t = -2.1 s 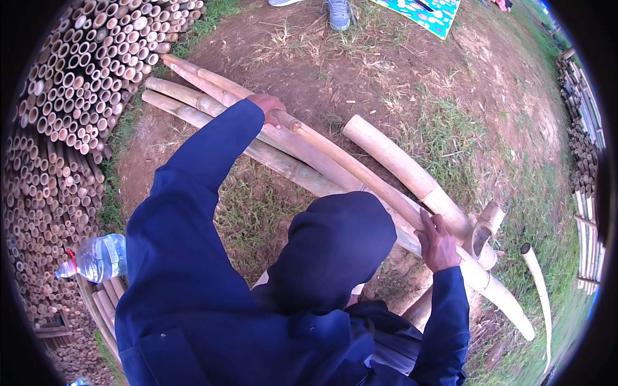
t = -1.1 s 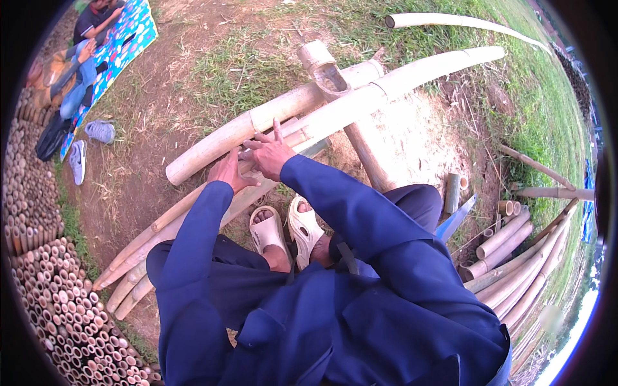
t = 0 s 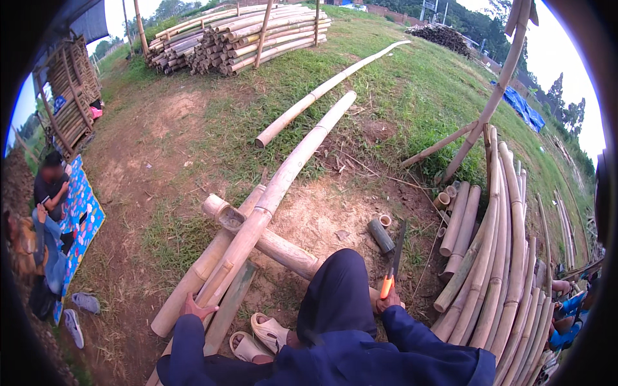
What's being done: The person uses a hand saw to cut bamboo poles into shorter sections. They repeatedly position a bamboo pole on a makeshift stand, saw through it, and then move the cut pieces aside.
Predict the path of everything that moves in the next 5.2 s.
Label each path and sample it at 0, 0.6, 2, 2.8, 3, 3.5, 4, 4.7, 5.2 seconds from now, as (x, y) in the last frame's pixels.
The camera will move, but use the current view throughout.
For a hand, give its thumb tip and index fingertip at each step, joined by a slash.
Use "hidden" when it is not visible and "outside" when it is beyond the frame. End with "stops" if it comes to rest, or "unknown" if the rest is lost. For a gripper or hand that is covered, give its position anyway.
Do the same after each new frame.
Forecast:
thin bamboo measuring stick: (169, 349) (173, 348) (181, 357) (180, 350) (175, 347) (167, 329) (147, 329) stops
hand saw with orange handle: (394, 263) (304, 243) (274, 289) (237, 260) (236, 260) (235, 260) (240, 260) (274, 284) (288, 288)
left hand: (215, 308)/(193, 293) (221, 309)/(196, 291) (221, 312)/(201, 301) (220, 307)/(200, 298) (213, 294)/(195, 291) (233, 289)/(211, 278) (233, 292)/(214, 280) (231, 294)/(211, 281) (236, 294)/(215, 281)
right hand: (382, 296)/(388, 290) (332, 277)/(333, 274) (297, 316)/(292, 307) (266, 291)/(269, 288) (265, 290)/(267, 285) (263, 291)/(265, 286) (275, 296)/(279, 294) (301, 312)/(301, 309) (317, 317)/(314, 312)

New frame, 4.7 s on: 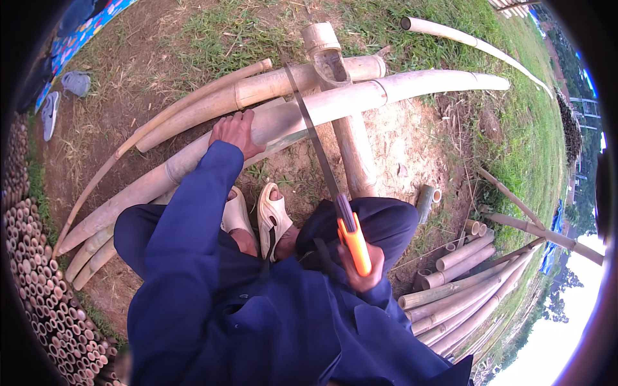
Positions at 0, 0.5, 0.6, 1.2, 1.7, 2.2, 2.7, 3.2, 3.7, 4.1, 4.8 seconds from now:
hand saw with orange handle: (331, 183) (339, 196) (338, 196) (317, 126) (329, 162) (315, 120) (325, 130) (315, 129) (317, 131) (313, 126) (341, 207)
right hand: (342, 244)/(342, 238) (344, 253)/(344, 244) (347, 255)/(347, 245) (324, 188)/(329, 189) (325, 184)/(329, 184) (334, 185)/(336, 182) (329, 181)/(334, 181) (324, 187)/(329, 188) (325, 188)/(330, 188) (323, 191)/(331, 191) (352, 274)/(353, 261)

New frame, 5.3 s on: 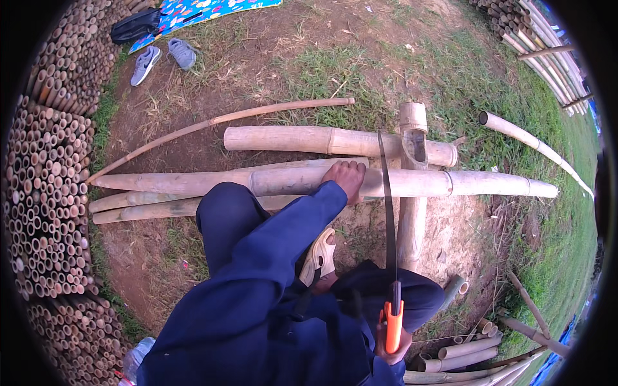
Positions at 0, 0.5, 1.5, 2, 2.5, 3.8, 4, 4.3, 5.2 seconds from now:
hand saw with orange handle: (391, 256) (394, 269) (395, 264) (398, 265) (396, 260) (392, 229) (393, 250) (393, 244) (392, 213)
right hand: (383, 312)/(387, 302) (384, 324)/(391, 310) (388, 318)/(395, 305) (386, 325)/(398, 308) (388, 311)/(399, 297) (382, 293)/(386, 284) (383, 309)/(388, 298) (382, 309)/(387, 298) (386, 277)/(387, 278)

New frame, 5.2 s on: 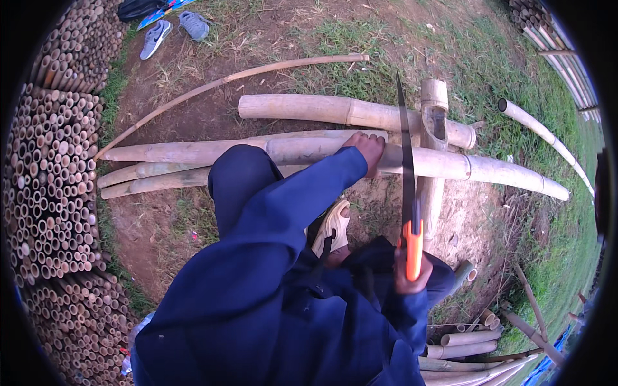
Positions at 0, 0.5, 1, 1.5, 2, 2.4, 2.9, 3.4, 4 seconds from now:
long thick bamboo pole: (408, 160) (407, 158) (406, 157) (396, 155) (386, 153) (385, 146) (388, 152) (390, 154) (386, 150)
hand saw with orange handle: (409, 188) (409, 191) (410, 193) (402, 213) (402, 221) (401, 158) (405, 168) (405, 181) (402, 166)
left hand: (373, 170)/(372, 144) (373, 168)/(371, 144) (374, 170)/(371, 142) (369, 166)/(368, 139) (366, 166)/(367, 138) (365, 164)/(365, 131) stops
right hand: (401, 254)/(401, 255) (398, 258)/(402, 247) (399, 259)/(402, 253) (390, 272)/(394, 263) (381, 281)/(387, 270) (386, 212)/(391, 211) (384, 220)/(395, 210) (391, 235)/(394, 230) (387, 220)/(392, 215)

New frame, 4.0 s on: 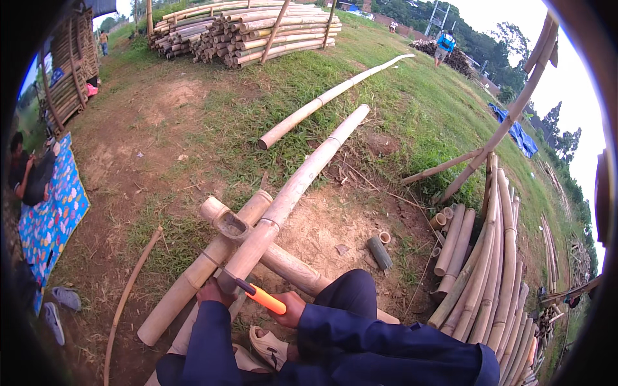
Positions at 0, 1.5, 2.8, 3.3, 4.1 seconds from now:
hand saw with orange handle: (237, 281) (275, 301) (236, 272) (241, 275) (294, 307)
right hand: (270, 313)/(269, 307) (309, 339)/(309, 334) (269, 307)/(276, 305) (274, 312)/(279, 308) (332, 337)/(328, 333)

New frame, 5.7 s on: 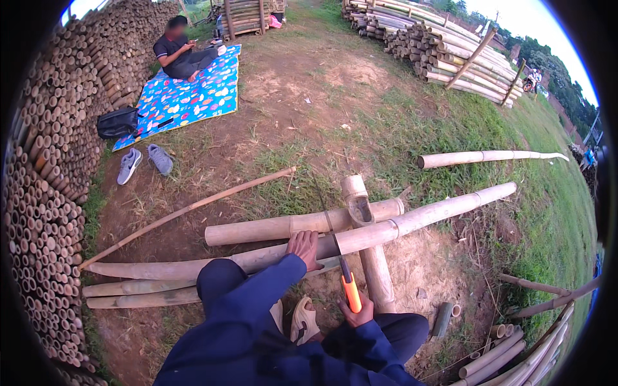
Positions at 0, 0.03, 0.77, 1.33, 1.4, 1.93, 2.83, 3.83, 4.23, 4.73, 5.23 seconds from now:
long thick bamboo pole: (337, 244) (338, 244) (337, 239) (335, 235) (336, 235) (341, 232) (338, 233) (337, 232) (337, 233) (337, 223) (332, 210)
hand saw with orange handle: (340, 253) (341, 254) (341, 245) (338, 242) (338, 243) (345, 244) (343, 243) (340, 242) (340, 238) (340, 235) (336, 220)
left hand: (320, 262)/(315, 233) (320, 262)/(315, 233) (315, 255)/(312, 235) (313, 253)/(309, 232) (313, 252)/(308, 232) (317, 250)/(313, 229) (314, 251)/(312, 228) (311, 249)/(310, 226) (311, 249)/(312, 218) (309, 240)/(306, 219) (305, 229)/(303, 210)
right hand: (340, 300)/(346, 296) (339, 301)/(345, 297) (348, 294)/(353, 297) (346, 283)/(351, 287) (348, 293)/(353, 294) (350, 288)/(355, 293) (347, 284)/(352, 286) (345, 282)/(348, 282) (345, 276)/(349, 275) (345, 277)/(348, 282) (340, 255)/(344, 259)

